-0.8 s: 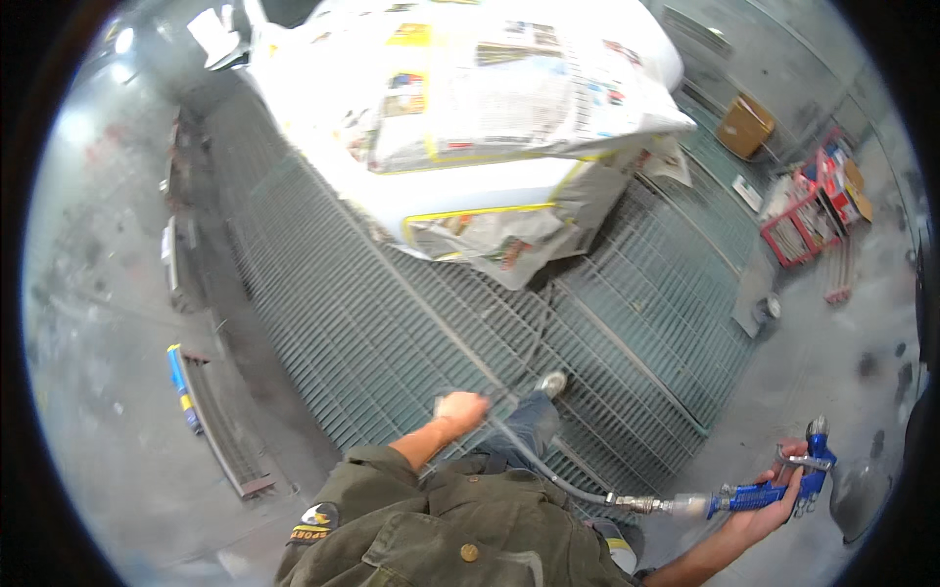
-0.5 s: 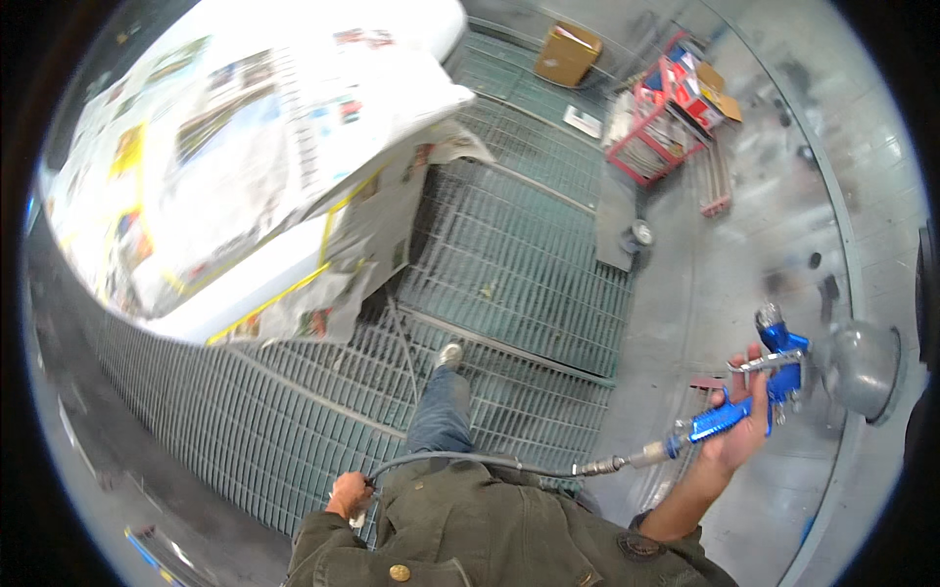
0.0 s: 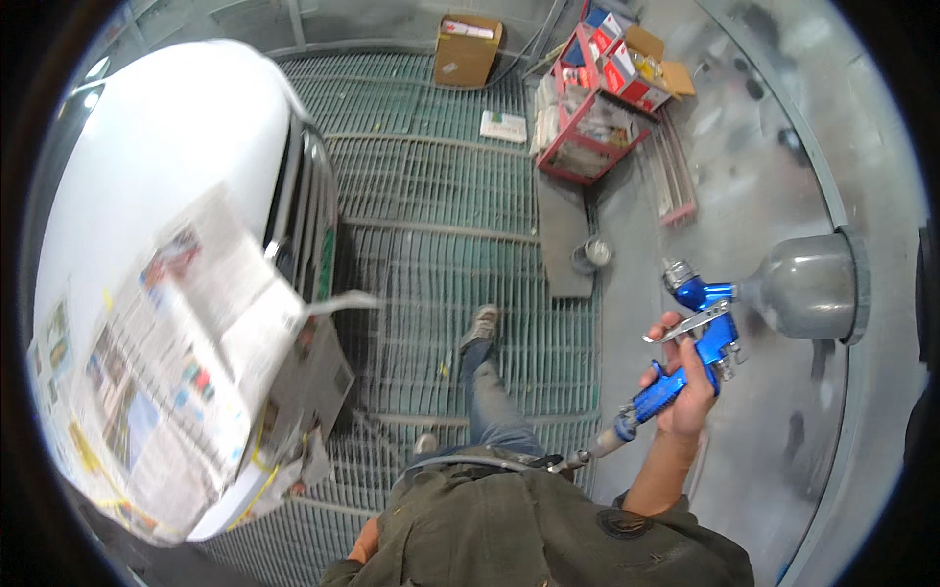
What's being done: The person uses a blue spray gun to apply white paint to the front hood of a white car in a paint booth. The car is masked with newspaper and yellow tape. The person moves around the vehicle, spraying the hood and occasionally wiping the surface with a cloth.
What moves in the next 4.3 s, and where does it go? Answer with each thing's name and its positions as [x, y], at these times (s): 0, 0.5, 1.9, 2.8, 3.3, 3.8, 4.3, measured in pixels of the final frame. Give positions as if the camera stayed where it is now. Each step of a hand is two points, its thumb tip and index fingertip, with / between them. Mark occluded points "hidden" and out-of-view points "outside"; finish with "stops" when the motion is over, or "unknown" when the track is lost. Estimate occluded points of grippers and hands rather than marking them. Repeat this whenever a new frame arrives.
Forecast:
blue spray gun with gray cup: [717, 320] [569, 10] outside outside [136, 28] hidden hidden
right hand: [689, 340]/[679, 312] [559, 19]/[550, 17] outside outside/[175, 3] [138, 29]/[135, 33] [118, 41]/[116, 44] unknown

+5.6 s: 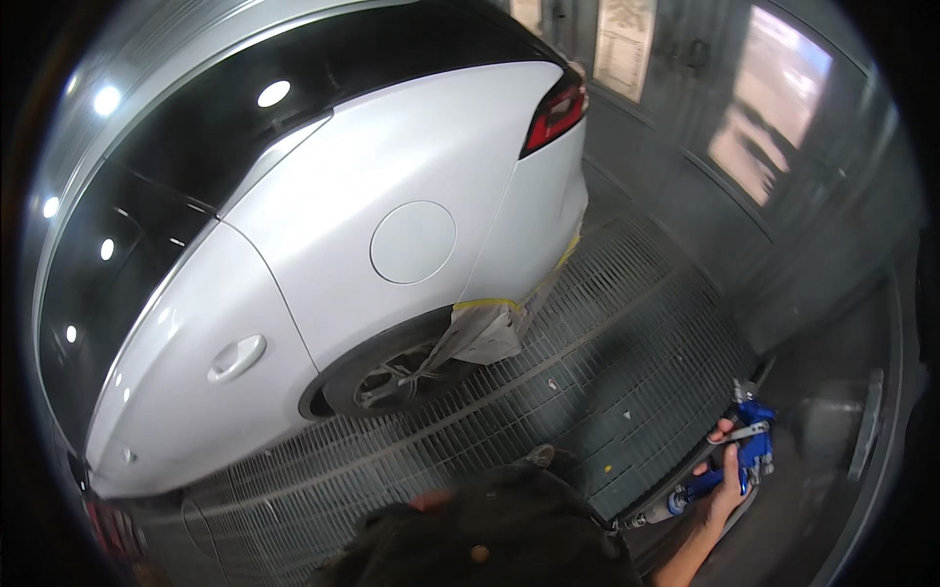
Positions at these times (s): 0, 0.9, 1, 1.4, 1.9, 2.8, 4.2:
blue spray gun with gray cup: [754, 440] [754, 210] [743, 200] [722, 170] [683, 184] [645, 218] [641, 229]
gray air hose: hidden [653, 389] [661, 382] [686, 348] [693, 246] [652, 281] hidden
beige wiping cloth: hidden [641, 457] [655, 449] [683, 405] [668, 351] [574, 288] [561, 166]
right hand: [731, 445]/[739, 423] [758, 217]/[747, 226] [747, 203]/[738, 215] [729, 172]/[720, 183] [688, 185]/[688, 196] [650, 223]/[633, 222] [645, 236]/[637, 235]

